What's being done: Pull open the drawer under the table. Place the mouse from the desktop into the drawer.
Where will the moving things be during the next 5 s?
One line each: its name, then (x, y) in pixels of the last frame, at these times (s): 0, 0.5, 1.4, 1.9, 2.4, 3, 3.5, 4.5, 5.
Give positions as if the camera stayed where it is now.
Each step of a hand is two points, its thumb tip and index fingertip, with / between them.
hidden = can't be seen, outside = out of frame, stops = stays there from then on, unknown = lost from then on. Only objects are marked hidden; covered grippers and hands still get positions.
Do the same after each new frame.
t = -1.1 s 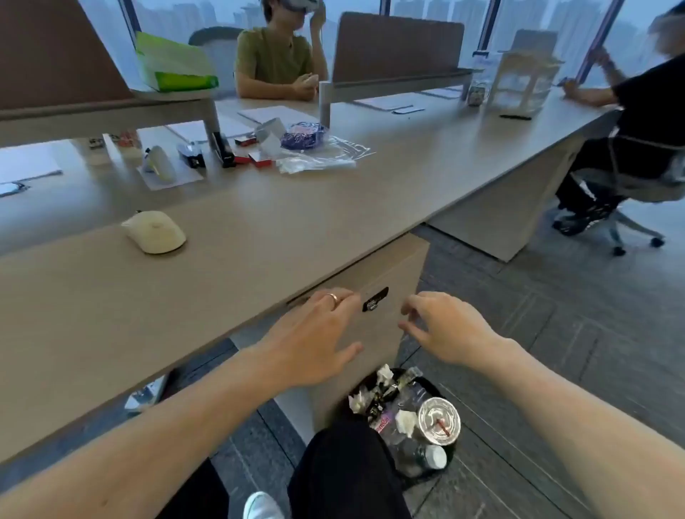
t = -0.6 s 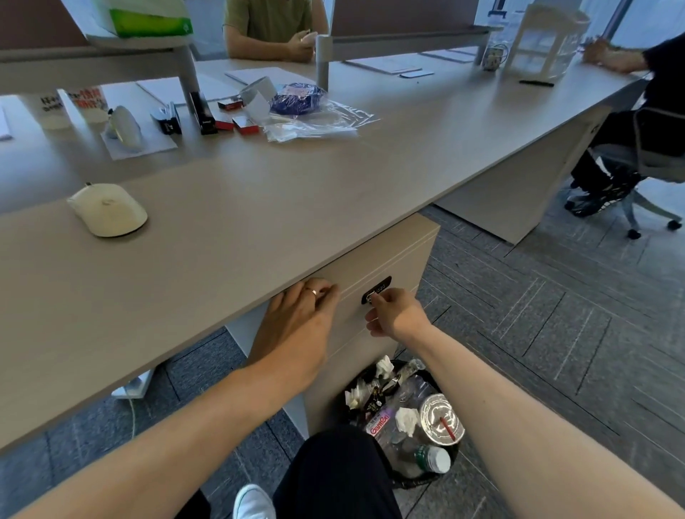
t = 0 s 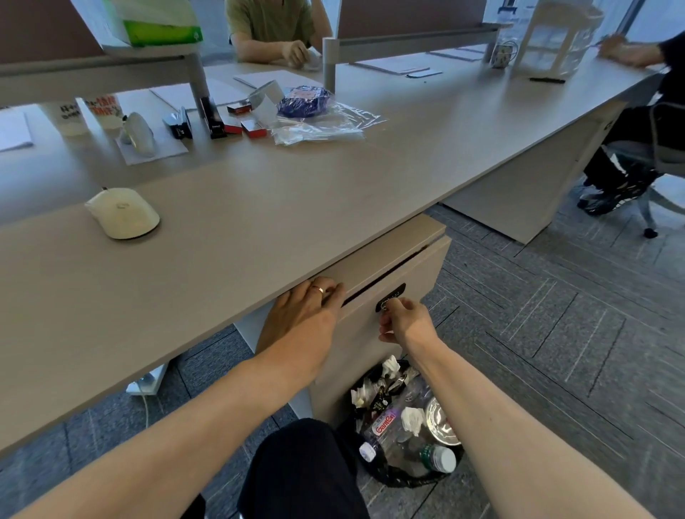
light wooden drawer: (387, 300) (440, 354) (461, 369) (429, 367) stops
white computer mouse: (123, 213) (123, 213) (123, 213) (123, 213) (123, 213) (105, 211) (328, 182) (405, 318) (401, 329)
left hand: (311, 333)/(344, 272) (319, 342)/(342, 281) (324, 344)/(345, 289) (155, 271)/(163, 224) (49, 295)/(61, 263) (48, 292)/(59, 256) (107, 290)/(101, 248) (308, 337)/(343, 289) (301, 327)/(340, 285)
right hand: (390, 303)/(383, 312) (460, 361)/(450, 375) (488, 377)/(477, 395) (361, 273)/(380, 252) (144, 237)/(165, 207) (90, 219)/(88, 186) (318, 196)/(316, 161) (410, 333)/(409, 318) (400, 337)/(388, 308)

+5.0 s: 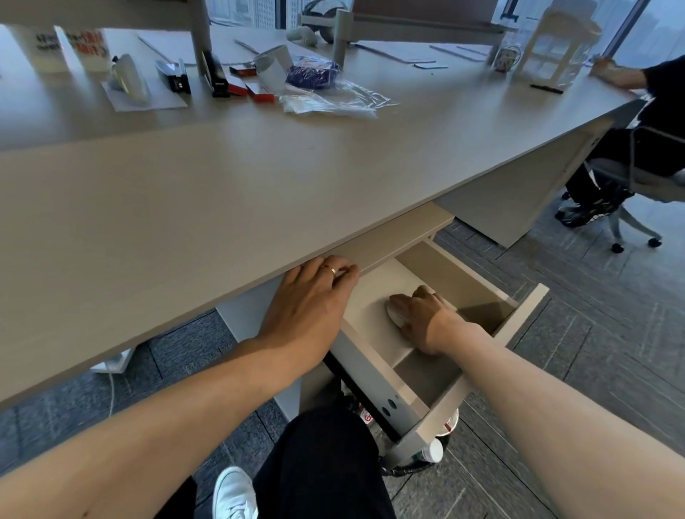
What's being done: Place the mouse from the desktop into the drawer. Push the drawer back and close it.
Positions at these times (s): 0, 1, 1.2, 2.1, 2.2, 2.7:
light wooden drawer: (468, 380) (465, 368) (468, 371) (396, 299) (388, 293) (385, 278)
white computer mouse: (405, 316) (421, 331) (421, 331) hidden hidden hidden
left hand: (311, 305)/(353, 263) (331, 327)/(352, 263) (336, 322)/(342, 265) (322, 318)/(346, 267) (317, 314)/(346, 266) (306, 304)/(345, 266)
right hand: (402, 324)/(390, 295) (503, 311)/(556, 300) (498, 342)/(484, 341) (408, 274)/(409, 271) (399, 267)/(398, 267) (388, 277)/(394, 261)

